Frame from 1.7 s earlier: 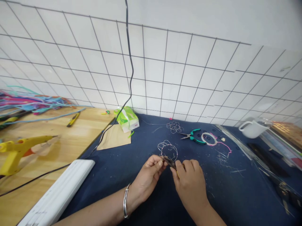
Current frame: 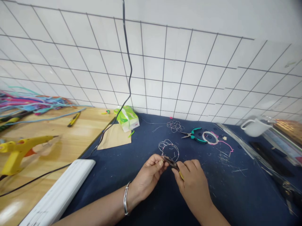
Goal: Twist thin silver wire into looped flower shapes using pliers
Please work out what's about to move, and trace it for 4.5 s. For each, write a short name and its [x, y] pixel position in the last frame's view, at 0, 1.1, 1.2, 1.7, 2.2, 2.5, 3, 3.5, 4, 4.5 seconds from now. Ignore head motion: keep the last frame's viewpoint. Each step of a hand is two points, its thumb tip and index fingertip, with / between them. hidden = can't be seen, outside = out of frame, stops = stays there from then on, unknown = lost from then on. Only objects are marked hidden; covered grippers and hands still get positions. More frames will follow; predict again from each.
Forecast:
silver wire flower: [169, 151] [170, 150] [170, 150] [167, 152] [165, 160] [164, 160] [162, 154] [165, 162] [166, 167] [165, 172]
yellow-handled pliers: [177, 168] [178, 169] [178, 169] [178, 169] [190, 162] [191, 162] [194, 162] stops
left hand: [163, 162]/[162, 163] [164, 162]/[164, 163] [164, 162]/[164, 163] [164, 161]/[163, 162] [162, 159]/[163, 160] [161, 158]/[162, 160] [162, 160]/[161, 163] [164, 161]/[163, 160] [165, 163]/[164, 165] [162, 159]/[163, 152]
right hand: [176, 169]/[176, 167] [178, 170]/[176, 169] [178, 170]/[176, 169] [178, 171]/[176, 171] [187, 164]/[189, 160] [177, 168]/[179, 156] [167, 165]/[162, 163] [170, 161]/[169, 163] [168, 165]/[167, 161] [170, 163]/[168, 163]

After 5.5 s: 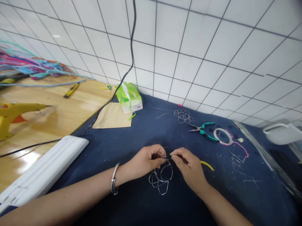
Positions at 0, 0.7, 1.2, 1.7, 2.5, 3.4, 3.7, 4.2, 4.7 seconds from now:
silver wire flower: [161, 178] [160, 180] [159, 180] [161, 171] [163, 174] stops
right hand: [175, 156]/[172, 157] [173, 159]/[169, 162] [175, 156]/[173, 151] [168, 170]/[169, 157] [175, 160]/[171, 148] [175, 158]/[172, 148] [176, 158]/[171, 150] [174, 161]/[171, 149] [173, 162]/[170, 150]

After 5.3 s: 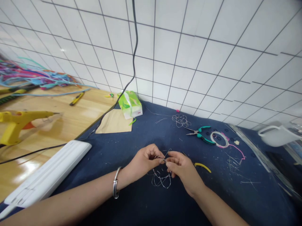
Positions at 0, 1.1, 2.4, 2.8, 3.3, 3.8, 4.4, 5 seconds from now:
left hand: [164, 159]/[161, 157] [161, 156]/[160, 157] [159, 152]/[158, 155] [159, 151]/[158, 154] [159, 153]/[159, 154] [159, 153]/[159, 154] [160, 152]/[161, 151] [159, 155]/[161, 152]
right hand: [168, 162]/[169, 153] [169, 162]/[165, 158] [168, 168]/[157, 168] [170, 163]/[164, 161] [172, 157]/[170, 156] [173, 157]/[171, 156] [175, 156]/[174, 155] [175, 155]/[174, 156]

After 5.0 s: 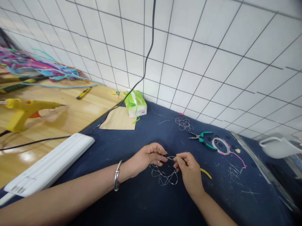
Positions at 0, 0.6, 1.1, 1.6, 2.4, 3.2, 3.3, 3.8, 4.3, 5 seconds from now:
silver wire flower: [165, 171] [164, 171] [163, 172] [163, 174] [162, 177] [157, 172] [157, 173] [158, 175] [162, 173] [161, 173]
left hand: [162, 156]/[165, 153] [164, 156]/[166, 154] [165, 153]/[166, 155] [165, 164]/[165, 158] [162, 164]/[165, 157] [163, 159]/[162, 158] [162, 160]/[161, 159] [165, 161]/[163, 157] [163, 168]/[167, 158] [165, 165]/[167, 158]
right hand: [179, 157]/[177, 158] [178, 157]/[176, 157] [177, 157]/[175, 156] [176, 159]/[174, 158] [174, 161]/[173, 160] [174, 161]/[172, 161] [174, 162]/[171, 161] [176, 160]/[173, 158] stops

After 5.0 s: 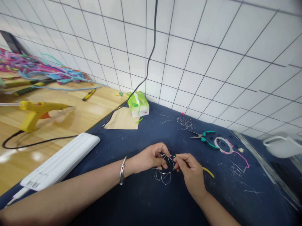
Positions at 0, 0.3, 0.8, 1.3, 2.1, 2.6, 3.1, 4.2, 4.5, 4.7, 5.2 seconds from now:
silver wire flower: [164, 171] [162, 170] [163, 165] [162, 165] [170, 165] [168, 172] [167, 177] [182, 183] [185, 181] [185, 181] [182, 185]
left hand: [168, 162]/[169, 156] [168, 159]/[167, 154] [166, 157]/[166, 150] [164, 150]/[163, 144] [167, 164]/[167, 154] [169, 165]/[170, 161] [170, 164]/[169, 165] [183, 164]/[182, 161] [183, 165]/[182, 163] [182, 164]/[182, 164] [180, 168]/[181, 165]
right hand: [179, 159]/[177, 158] [176, 164]/[173, 163] [175, 166]/[172, 164] [174, 167]/[170, 165] [182, 160]/[180, 158] [183, 161]/[180, 159] [179, 163]/[177, 154] [194, 166]/[188, 168] [195, 163]/[190, 167] [194, 164]/[189, 167] [191, 170]/[186, 162]

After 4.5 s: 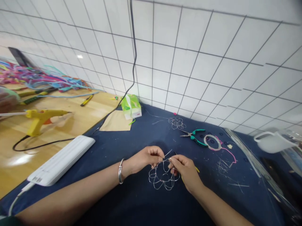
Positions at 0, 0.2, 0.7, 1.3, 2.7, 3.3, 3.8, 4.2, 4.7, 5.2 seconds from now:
silver wire flower: [164, 174] [163, 174] [161, 177] [159, 177] [163, 181] [163, 180] [162, 179] [164, 178] stops
left hand: [163, 160]/[164, 159] [162, 160]/[163, 159] [160, 163]/[161, 161] [160, 162]/[161, 161] [162, 164]/[163, 165] [162, 161]/[162, 164] [158, 168]/[163, 163] [158, 170]/[164, 163] [159, 170]/[162, 163] [159, 170]/[161, 163]
right hand: [173, 158]/[170, 162] [173, 159]/[170, 162] [171, 164]/[167, 157] [165, 171]/[163, 163] [170, 162]/[170, 167] stops

